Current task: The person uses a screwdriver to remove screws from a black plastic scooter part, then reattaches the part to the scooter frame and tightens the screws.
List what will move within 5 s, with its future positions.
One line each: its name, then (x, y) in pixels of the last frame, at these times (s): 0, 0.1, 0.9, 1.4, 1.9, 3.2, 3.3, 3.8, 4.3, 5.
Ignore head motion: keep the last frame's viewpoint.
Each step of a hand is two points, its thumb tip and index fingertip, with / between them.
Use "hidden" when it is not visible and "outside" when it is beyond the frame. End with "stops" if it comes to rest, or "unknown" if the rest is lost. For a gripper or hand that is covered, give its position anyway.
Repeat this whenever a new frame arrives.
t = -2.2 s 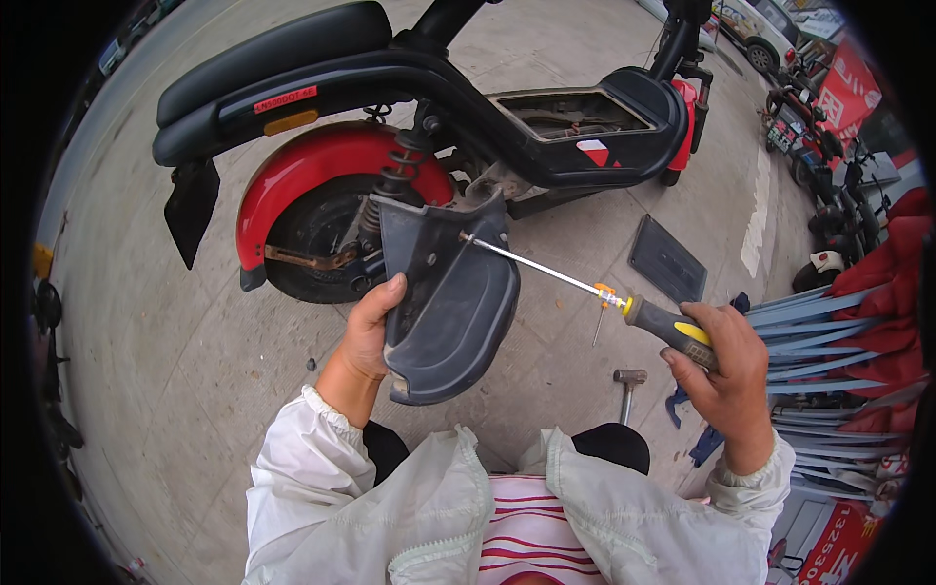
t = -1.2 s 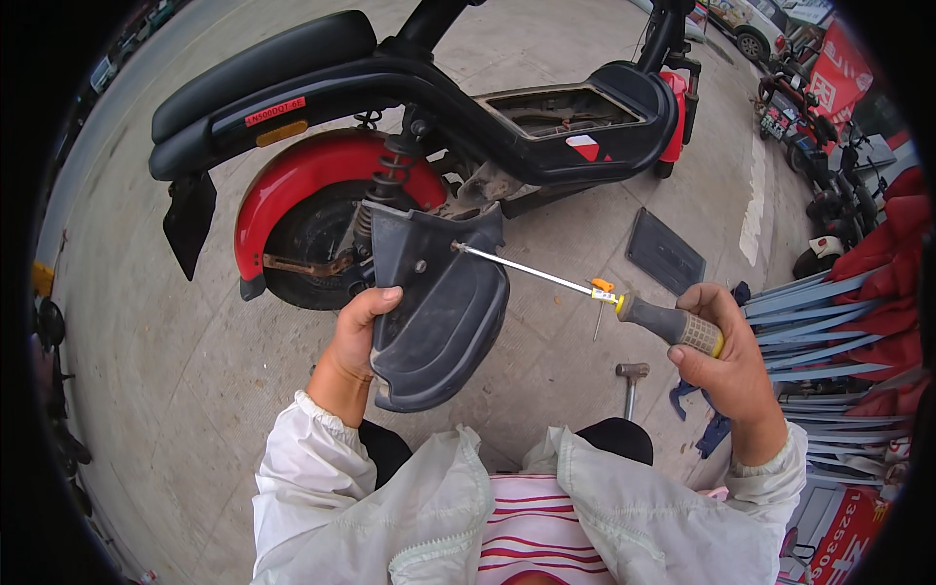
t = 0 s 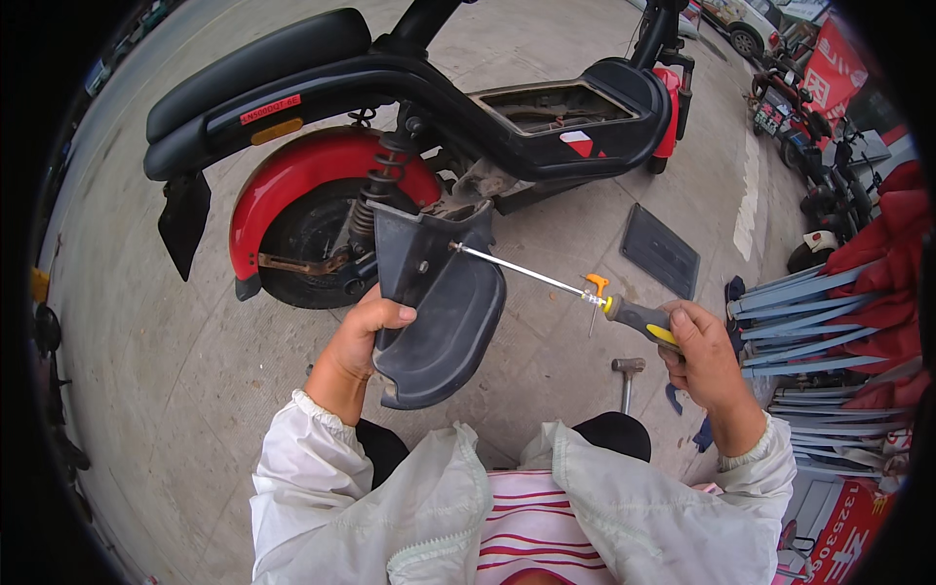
yellow and grey screwdriver: (591, 298) (590, 297) (579, 303) (579, 323) (573, 319) (562, 362) (560, 365) (547, 385) (536, 388) (536, 395)
black plastic scooter cover: (437, 301) (436, 298) (432, 305) (447, 303) (443, 305) (487, 345) (490, 351) (492, 369) stops
left hand: (404, 309)/(437, 269) (404, 306)/(435, 268) (400, 310)/(429, 274) (418, 328)/(445, 278) (419, 328)/(444, 285) (477, 348)/(484, 336) (482, 352)/(489, 338) (481, 375)/(486, 347) (483, 368)/(479, 344) (490, 368)/(473, 339)
right hand: (668, 325)/(661, 327) (655, 341)/(664, 315) (648, 331)/(641, 323) (623, 364)/(625, 348) (614, 354)/(620, 360) (593, 376)/(586, 382) (595, 378)/(587, 382) (577, 404)/(573, 394) (567, 414)/(565, 401) (562, 421)/(562, 409)

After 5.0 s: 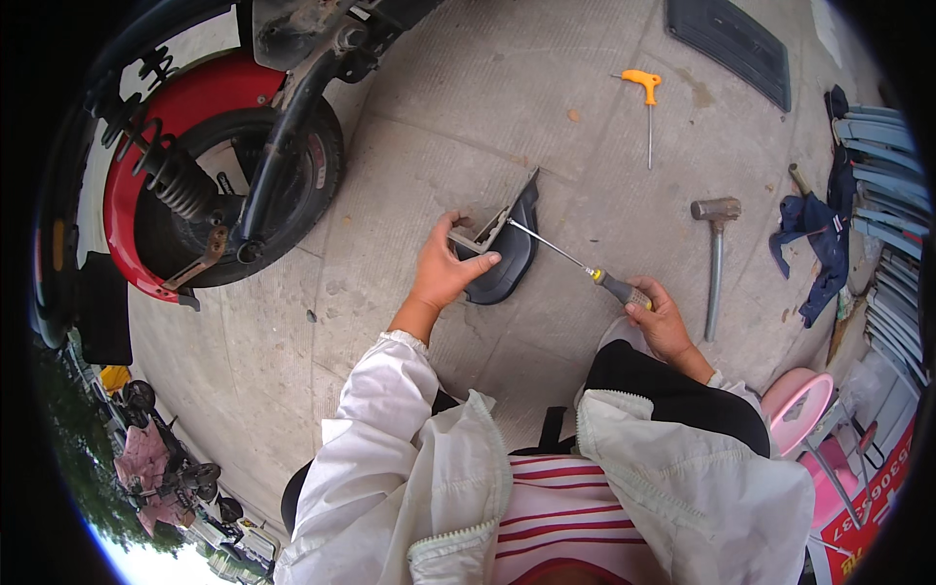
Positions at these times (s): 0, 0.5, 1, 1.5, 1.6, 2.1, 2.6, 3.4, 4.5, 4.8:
yellow and grey screwdriver: (586, 269) (587, 272) (586, 274) (574, 278) (577, 279) (577, 268) (565, 276) (564, 279) (569, 276) (565, 286)
left hand: (497, 256)/(467, 215) (492, 244)/(486, 217) (484, 230)/(486, 219) (484, 222)/(478, 212) (486, 220)/(479, 209) (474, 229)/(467, 215) (472, 229)/(464, 217) (471, 231)/(466, 222) stops
right hand: (627, 307)/(627, 285) (628, 311)/(627, 288) (628, 319)/(636, 288) (609, 333)/(618, 299) (609, 334)/(618, 300) (605, 305)/(623, 283) (591, 310)/(588, 317) (585, 310)/(583, 324) (584, 305)/(603, 285) (581, 302)/(577, 325)

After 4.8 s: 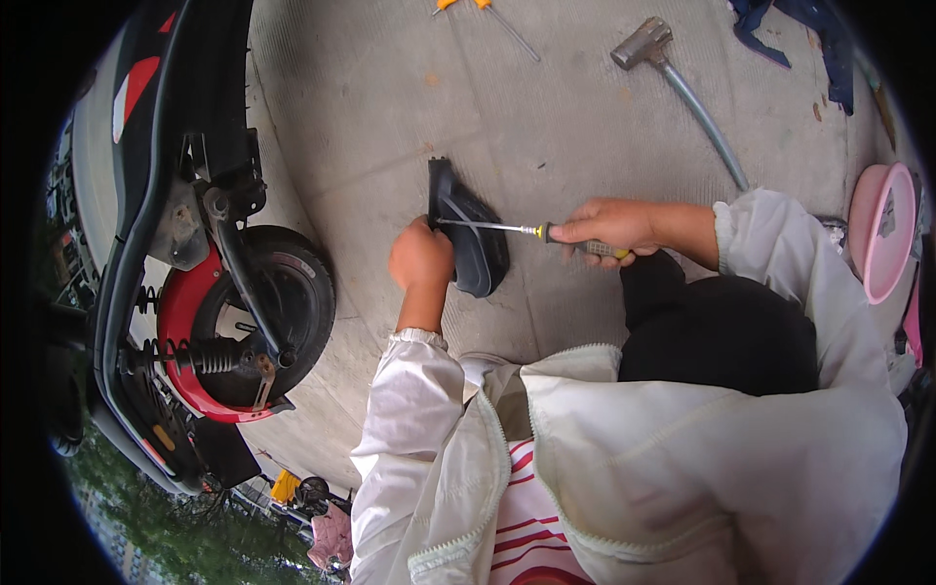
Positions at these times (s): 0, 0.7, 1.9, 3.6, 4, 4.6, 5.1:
yellow and grey screwdriver: (534, 230) (532, 230) (529, 215) (510, 217) (508, 221) (507, 213) (517, 214)
left hand: (433, 233)/(430, 228) (431, 232)/(428, 225) (434, 234)/(431, 228) (425, 244)/(412, 248) (427, 244)/(417, 250) (429, 247)/(422, 249) (433, 244)/(428, 249)
right hand: (555, 238)/(575, 257) (548, 231)/(575, 264) (596, 232)/(587, 201) (563, 233)/(562, 200) (555, 220)/(567, 212) (559, 213)/(563, 179) (575, 183)/(578, 182)

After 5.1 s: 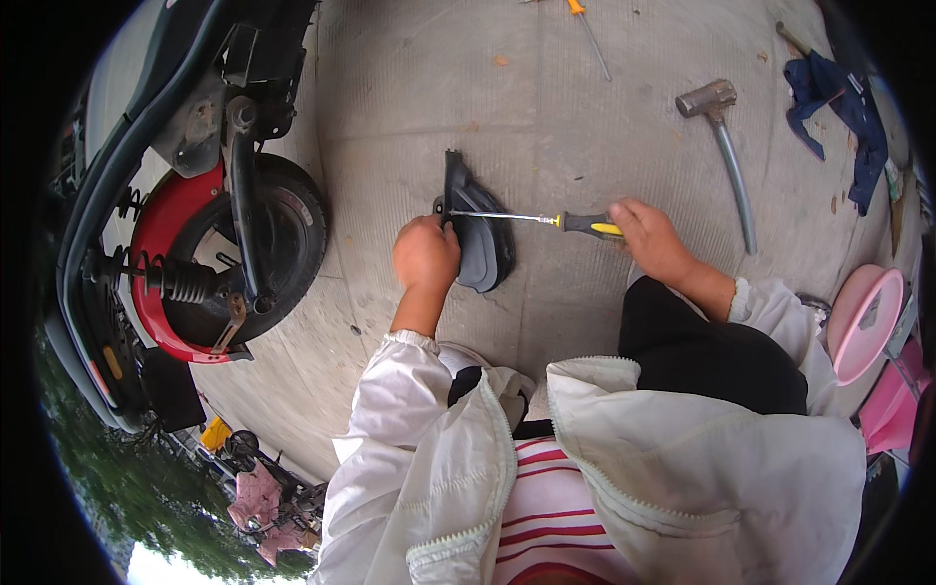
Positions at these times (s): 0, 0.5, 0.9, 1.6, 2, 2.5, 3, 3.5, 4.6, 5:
yellow and grey screwdriver: (543, 219) (550, 230) (553, 226) (540, 221) (553, 225) (591, 235) (645, 221) (655, 219) (630, 222) (577, 244)
black plastic scooter cover: (477, 227) (479, 226) (478, 226) (474, 227) (481, 226) (494, 228) (541, 223) (546, 225) (554, 245) (518, 219)
left hand: (446, 227)/(439, 230) (451, 227)/(445, 231) (453, 227)/(447, 228) (446, 231)/(443, 234) (456, 232)/(450, 237) (479, 252)/(475, 250) (535, 273)/(520, 238) (544, 275)/(525, 237) (538, 274)/(527, 250) (519, 245)/(513, 224)
right hand: (608, 205)/(607, 205) (609, 228)/(609, 244) (612, 229)/(614, 237) (593, 236)/(601, 221) (597, 252)/(609, 228) (622, 236)/(626, 236) (690, 212)/(680, 211) (697, 216)/(686, 213) (687, 224)/(691, 198) (656, 278)/(637, 236)

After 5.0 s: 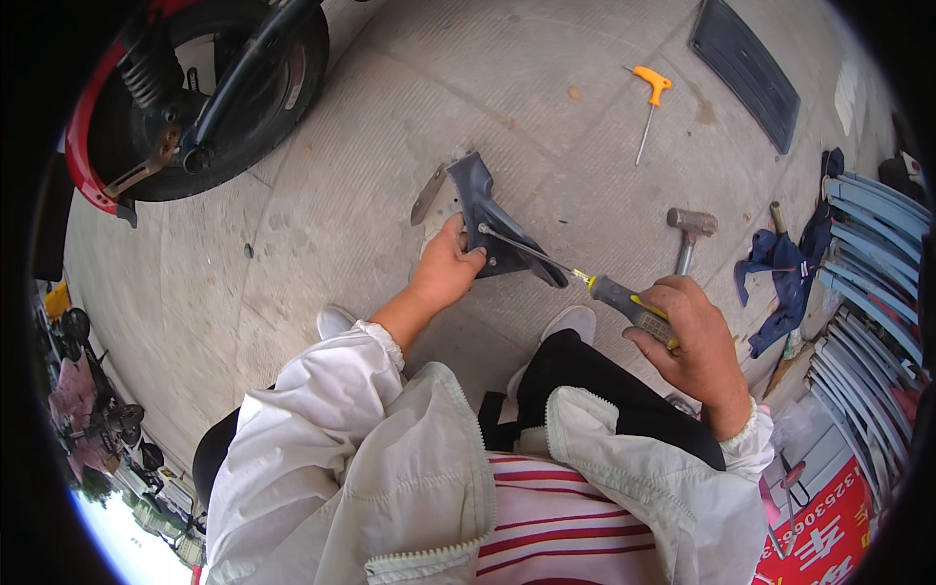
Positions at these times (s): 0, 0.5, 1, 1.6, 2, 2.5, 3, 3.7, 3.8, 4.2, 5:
yellow and grey screwdriver: (584, 276) (540, 310) (574, 318) (573, 315) (569, 319) (592, 301) (612, 285) (629, 263) (651, 252) (648, 206) (617, 207)
black plastic scooter cover: (493, 224) (487, 256) (534, 291) (542, 295) (545, 282) (559, 257) (570, 205) (540, 109) (536, 90) (518, 87) (494, 56)
left hand: (483, 248)/(484, 226) (470, 262)/(474, 241) (517, 281)/(521, 269) (530, 281)/(531, 260) (524, 272)/(526, 248) (535, 255)/(536, 232) (541, 202)/(541, 181) (502, 129)/(502, 95) (495, 109)/(494, 78) (478, 104)/(477, 72) (447, 71)/(451, 34)
right hand: (635, 333)/(645, 295) (588, 359)/(566, 319) (606, 336)/(604, 331) (599, 333)/(597, 336) (593, 358)/(596, 328) (619, 350)/(626, 310) (627, 350)/(638, 318) (693, 312)/(637, 343) (708, 314)/(677, 312) (781, 306)/(741, 334) (650, 321)/(693, 281)

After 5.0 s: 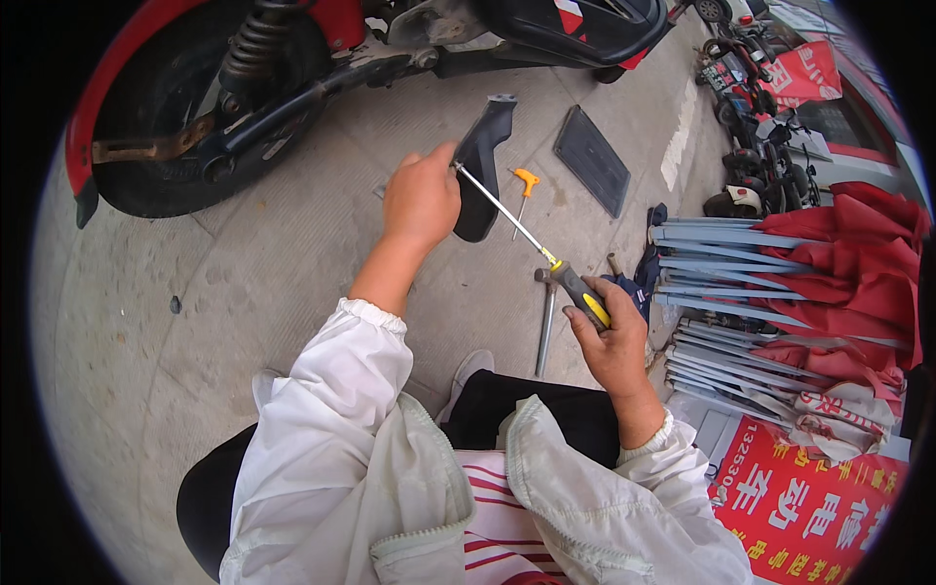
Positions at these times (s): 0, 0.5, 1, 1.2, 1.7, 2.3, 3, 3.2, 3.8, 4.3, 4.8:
yellow and grey screwdriver: (546, 254) (562, 263) (587, 266) (588, 268) (585, 263) (582, 260) (584, 260) (575, 256) (556, 242) (472, 270) (446, 274)
black plastic scooter cover: (480, 167) (529, 142) (563, 172) (574, 179) (572, 176) (557, 176) (554, 172) (541, 168) (472, 153) (429, 204) (300, 279)
left hand: (450, 170)/(453, 145) (479, 167)/(509, 119) (537, 198)/(547, 182) (553, 212)/(560, 197) (551, 205)/(569, 193) (511, 166)/(487, 118) (377, 131)/(410, 128) (366, 203)/(354, 209) (338, 195)/(322, 198) (434, 259)/(437, 196) (276, 223)/(283, 221)
right hand: (572, 307)/(588, 284) (564, 306)/(574, 292) (573, 286)/(578, 270) (572, 287)/(573, 273) (569, 284)/(573, 271) (568, 285)/(569, 270) (569, 288)/(570, 272) (561, 284)/(562, 268) (553, 272)/(558, 257) (496, 298)/(495, 284) (499, 299)/(497, 268)

